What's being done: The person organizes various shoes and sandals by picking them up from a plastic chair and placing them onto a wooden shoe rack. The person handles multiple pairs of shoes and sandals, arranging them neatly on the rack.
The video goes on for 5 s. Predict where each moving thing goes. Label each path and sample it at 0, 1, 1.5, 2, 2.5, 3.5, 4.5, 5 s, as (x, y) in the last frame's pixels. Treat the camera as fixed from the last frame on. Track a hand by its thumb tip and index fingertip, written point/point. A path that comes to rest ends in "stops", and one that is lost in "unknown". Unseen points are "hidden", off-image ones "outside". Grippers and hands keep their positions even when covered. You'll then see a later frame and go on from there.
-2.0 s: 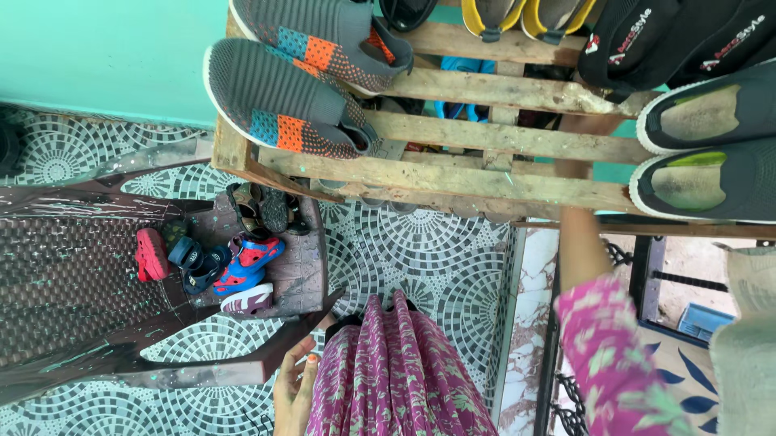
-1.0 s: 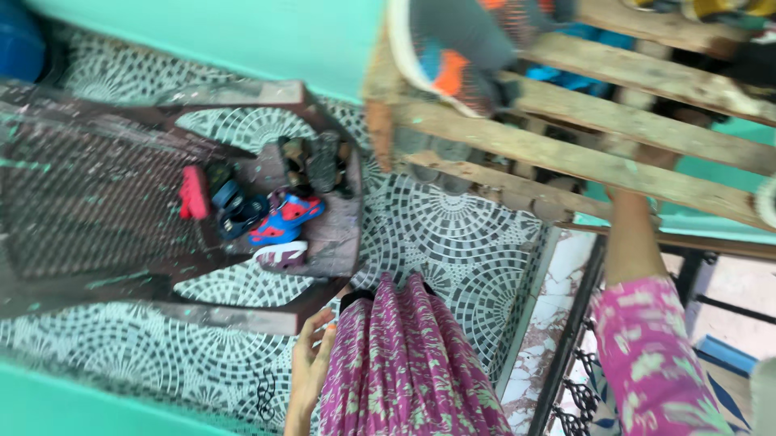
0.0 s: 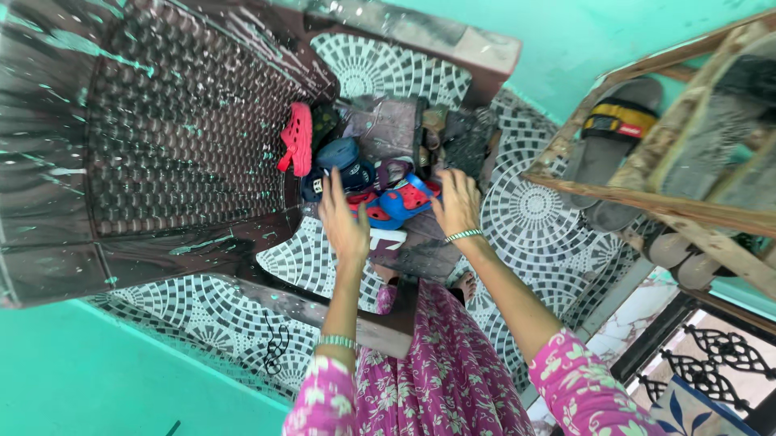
navy blue child's clog: (338, 154) (292, 178) (351, 209) (453, 265) (600, 313) (603, 252) hidden hidden
navy blue child's clog: (344, 180) (376, 181) (484, 236) (597, 323) (637, 308) (642, 281) hidden hidden
left hand: (363, 205)/(332, 170) (293, 234)/(262, 206) (336, 286)/(317, 257) (429, 309)/(418, 293) (579, 361)/(551, 303) (627, 260)/(606, 227) (630, 224)/(635, 200) (558, 279)/(570, 257)
right hand: (434, 201)/(439, 174) (403, 222)/(396, 200) (499, 303)/(524, 284) (612, 365)/(640, 351) (632, 355)/(644, 345) (664, 274)/(663, 274) (694, 253)/(671, 236) (615, 280)/(631, 276)

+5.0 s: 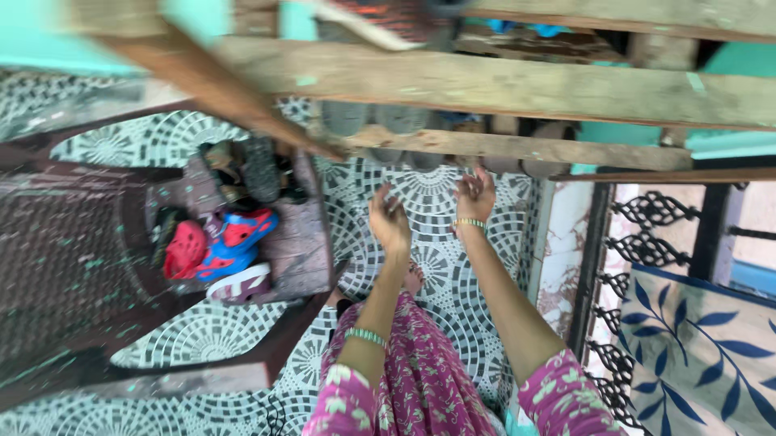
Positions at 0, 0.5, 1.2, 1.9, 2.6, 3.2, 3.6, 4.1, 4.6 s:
black child's sport sandal: (261, 168) (261, 168) (261, 168) (285, 144) (243, 181) (235, 201) (189, 205) (165, 264) (198, 284)
black child's sport sandal: (164, 233) (164, 233) (164, 233) (170, 222) (141, 227) (64, 286) (128, 274) (250, 264) (238, 263)
left hand: (396, 210)/(388, 186) (267, 285)/(244, 278) (207, 267)/(186, 269) (184, 236)/(163, 246) (158, 240)/(136, 245) (69, 290)/(51, 289) (127, 279)/(116, 281) (223, 265)/(218, 264) (146, 295)/(179, 259)
right hand: (459, 180)/(473, 168) (325, 228)/(328, 215) (258, 196)/(241, 150) (305, 181)/(313, 164) (264, 210)/(267, 192) (250, 202)/(256, 198) (211, 215)/(215, 202) (215, 276)/(187, 276) (243, 297)/(231, 292)

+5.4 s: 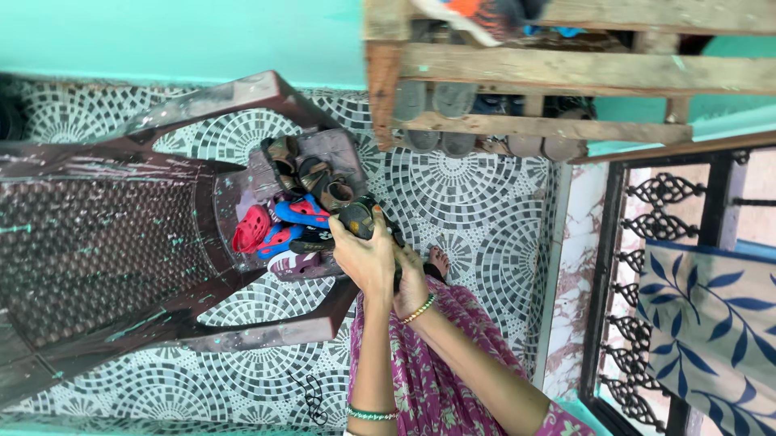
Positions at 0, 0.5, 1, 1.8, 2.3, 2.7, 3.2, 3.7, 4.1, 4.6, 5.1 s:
black child's sport sandal: (367, 224) (380, 221) (396, 246) (527, 145) (608, 115) (595, 119) (629, 76) (665, 55) (578, 143) (569, 152) (604, 139)
left hand: (377, 210)/(353, 220) (398, 204)/(374, 210) (435, 227)/(374, 152) (467, 175)/(512, 84) (489, 148)/(611, 29) (497, 209)/outside (555, 133)/outside unknown
right hand: (394, 244)/(384, 244) (403, 237)/(390, 248) (431, 246)/(436, 164) (573, 111)/(558, 75) (711, 53)/outside (613, 176)/(618, 5) (710, 28)/outside (732, 20)/outside (658, 262)/(762, 51) (688, 117)/(720, 84) outside

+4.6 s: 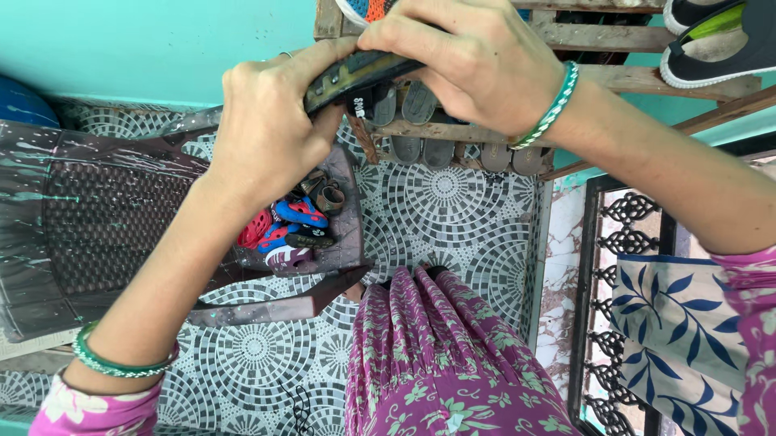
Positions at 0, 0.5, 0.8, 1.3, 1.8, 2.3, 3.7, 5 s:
black child's sport sandal: (361, 80) (356, 65) (350, 65) (364, 100) (379, 104) (370, 122) (395, 196) (536, 108)
left hand: (337, 104)/(353, 36) (328, 91)/(348, 25) (319, 94)/(338, 43) (335, 112)/(360, 51) (345, 129)/(373, 69) (297, 84)/(345, 76) (345, 147)/(379, 148) (325, 232)/(323, 218)
right hand: (413, 65)/(384, 41) (430, 40)/(395, 31) (402, 67)/(376, 27) (417, 87)/(389, 66) (410, 110)/(397, 76) (386, 161)/(397, 82) (413, 190)/(401, 166) (545, 98)/(573, 90)

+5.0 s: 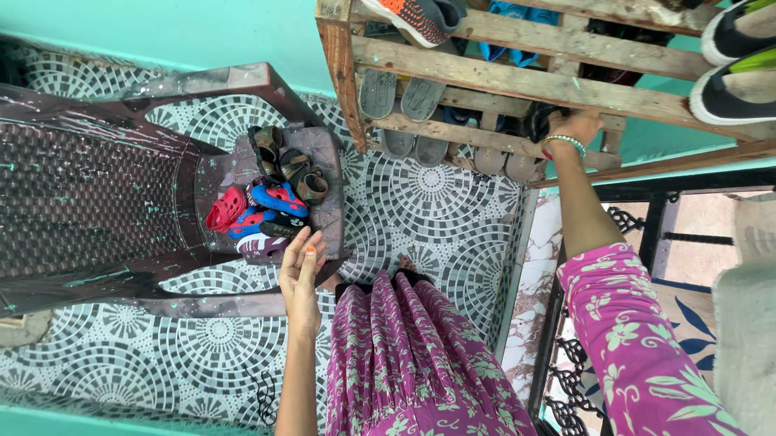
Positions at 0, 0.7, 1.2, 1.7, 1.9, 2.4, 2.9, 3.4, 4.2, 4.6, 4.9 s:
black child's sport sandal: (283, 228) (283, 228) (283, 228) (269, 244) (252, 238) (296, 241) (366, 227) (432, 233) (424, 205) (428, 233) (404, 216)
left hand: (310, 247)/(308, 229) (294, 254)/(283, 241) (263, 269)/(252, 262) (259, 260)/(260, 257) (239, 250)/(233, 236) (284, 252)/(277, 219) (337, 252)/(362, 220) (436, 287)/(469, 262) (449, 298)/(370, 135) (349, 274)/(448, 160) (360, 256)/(370, 178)
right hand: (555, 111)/(585, 106) (466, 183)/(470, 178) (311, 244)/(304, 214) (284, 260)/(264, 240) (269, 254)/(259, 226) (327, 240)/(311, 214) (389, 214)/(371, 174) (435, 275)/(381, 188) (414, 245)/(388, 181) (438, 278)/(392, 202) (419, 283)/(402, 233)

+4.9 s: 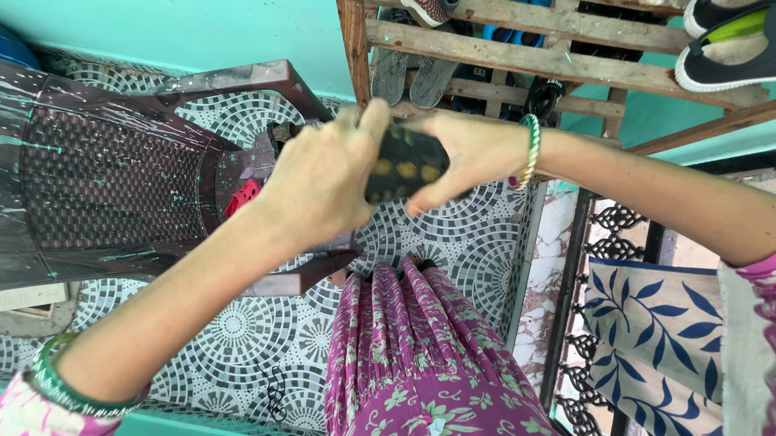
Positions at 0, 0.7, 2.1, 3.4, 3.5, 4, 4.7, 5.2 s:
black child's sport sandal: (403, 163) (419, 166) (408, 159) (442, 148) (444, 151) (447, 153) (519, 115) (505, 112)
left hand: (363, 194)/(372, 119) (382, 198)/(390, 153) (386, 152)/(377, 117) (445, 190)/(407, 101) (444, 195)/(402, 105) (451, 194)/(402, 105) (416, 222)/(348, 172) (368, 252)/(297, 227)
right hand: (414, 215)/(400, 177) (413, 204)/(416, 189) (442, 166)/(428, 137) (458, 164)/(458, 127) (458, 158)/(448, 123) (458, 151)/(452, 119) (536, 107)/(548, 96) (519, 101)/(533, 106)

